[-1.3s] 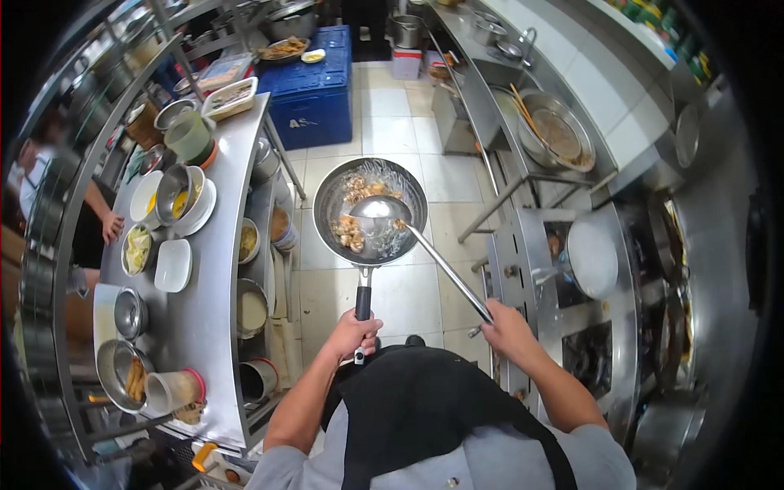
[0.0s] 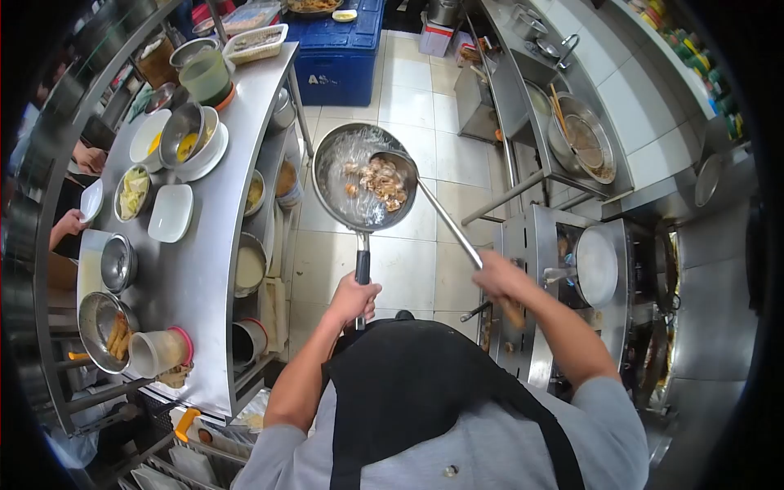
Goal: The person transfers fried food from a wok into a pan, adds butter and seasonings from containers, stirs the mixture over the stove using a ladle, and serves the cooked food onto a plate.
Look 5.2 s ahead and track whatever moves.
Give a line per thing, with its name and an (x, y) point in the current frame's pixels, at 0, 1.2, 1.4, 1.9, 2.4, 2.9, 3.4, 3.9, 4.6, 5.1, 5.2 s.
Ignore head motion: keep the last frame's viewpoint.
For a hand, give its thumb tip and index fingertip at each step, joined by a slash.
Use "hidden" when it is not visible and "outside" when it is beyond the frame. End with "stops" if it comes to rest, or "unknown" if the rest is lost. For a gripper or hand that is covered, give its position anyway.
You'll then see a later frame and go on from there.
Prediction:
frying pan with black handle: (365, 179) (364, 189) (366, 197) (369, 192) (360, 202) (354, 203) (346, 206) (330, 197) (328, 211) (336, 218) (331, 220)
steel ladle with wooden handle: (448, 223) (438, 240) (424, 202) (440, 257) (413, 261) (410, 268) (421, 244) (412, 258) (417, 249) (391, 241) (386, 243)
fried food pieces: (379, 183) (360, 174) (370, 193) (383, 213) (333, 212) (337, 220) (345, 204) (327, 206) (355, 206) (329, 190) (318, 192)
left hand: (381, 288)/(370, 287) (375, 298)/(363, 299) (377, 302)/(366, 301) (389, 287)/(380, 287) (366, 306)/(356, 303) (366, 302)/(356, 302) (361, 311)/(348, 312) (359, 313)/(346, 315) (358, 321)/(346, 321) (349, 332)/(338, 332) (345, 334)/(334, 334)
right hand: (479, 277)/(481, 274) (492, 297)/(495, 286) (485, 244)/(484, 238) (464, 304)/(465, 302) (444, 300)/(442, 293) (439, 304)/(439, 296) (449, 277)/(453, 272) (458, 283)/(453, 282) (451, 274)/(450, 274) (420, 279)/(424, 277) (420, 285)/(422, 282)

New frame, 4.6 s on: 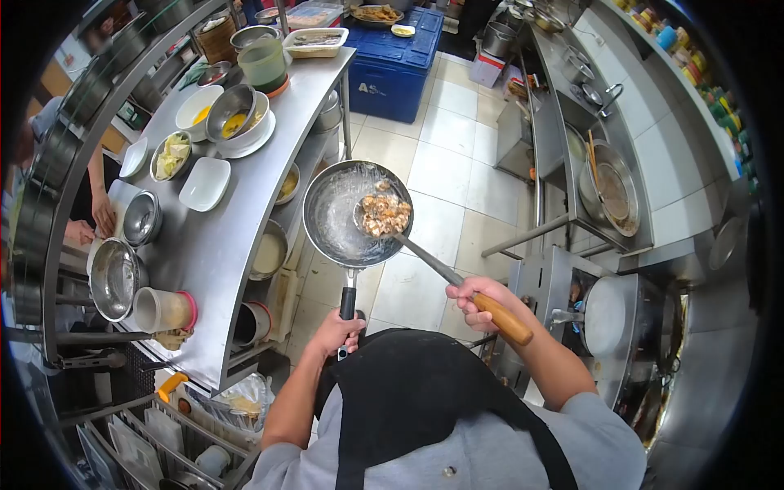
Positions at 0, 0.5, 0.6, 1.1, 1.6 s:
frying pan with black handle: (358, 214) (364, 222) (359, 223) (311, 235) (289, 238)
steel ladle with wooden handle: (435, 265) (413, 252) (407, 253) (315, 246) (238, 213)
fried food pieces: (385, 213) (364, 193) (352, 193) (238, 199) (180, 192)
left hand: (365, 324)/(353, 322) (354, 333)/(343, 331) (350, 334)/(339, 331) (321, 334)/(310, 336) (307, 336)/(296, 342)
right hand: (463, 294)/(462, 294) (432, 293)/(437, 292) (432, 299)/(434, 297) (371, 300)/(373, 293) (263, 251)/(273, 245)

